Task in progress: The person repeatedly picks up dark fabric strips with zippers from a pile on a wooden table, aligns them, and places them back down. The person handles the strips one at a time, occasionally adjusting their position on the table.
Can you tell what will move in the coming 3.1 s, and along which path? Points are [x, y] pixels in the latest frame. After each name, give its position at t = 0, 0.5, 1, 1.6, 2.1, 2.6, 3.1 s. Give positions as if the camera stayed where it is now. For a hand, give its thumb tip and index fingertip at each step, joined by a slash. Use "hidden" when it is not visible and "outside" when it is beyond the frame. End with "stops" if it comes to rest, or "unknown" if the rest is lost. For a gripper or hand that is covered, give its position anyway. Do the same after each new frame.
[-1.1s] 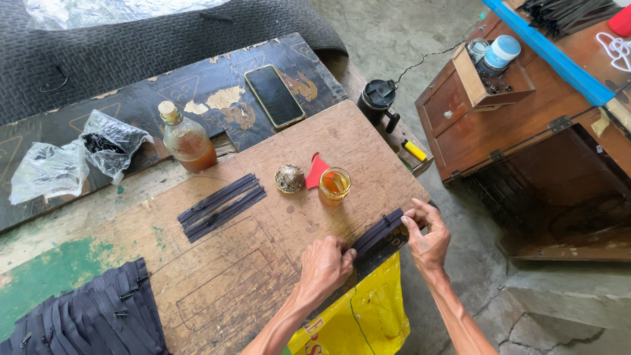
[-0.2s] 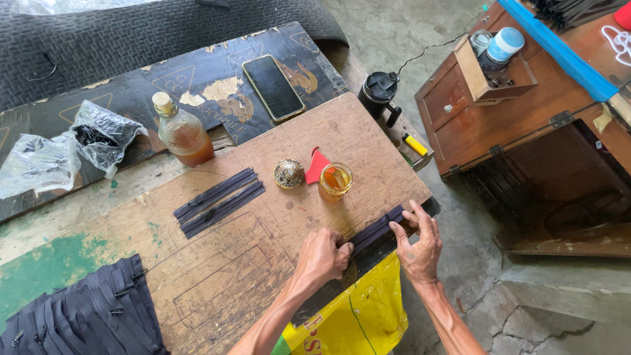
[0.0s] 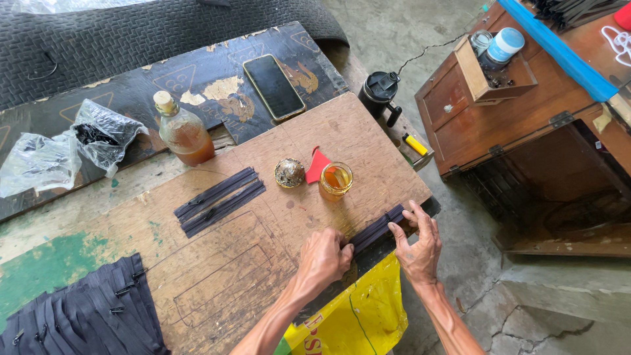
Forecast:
dark fabric zipper strip: [376, 229] [371, 233] [369, 237] [372, 234] [366, 240] stops
left hand: [350, 245]/[341, 257] [348, 251]/[336, 258] [343, 248]/[332, 237] [342, 251]/[338, 226] [342, 256]/[340, 226] stops
right hand: [390, 225]/[411, 201] [359, 250]/[398, 208] [353, 254]/[394, 209] [362, 250]/[403, 195] [363, 197]/[331, 179] [373, 206]/[344, 180] [379, 210]/[346, 190]

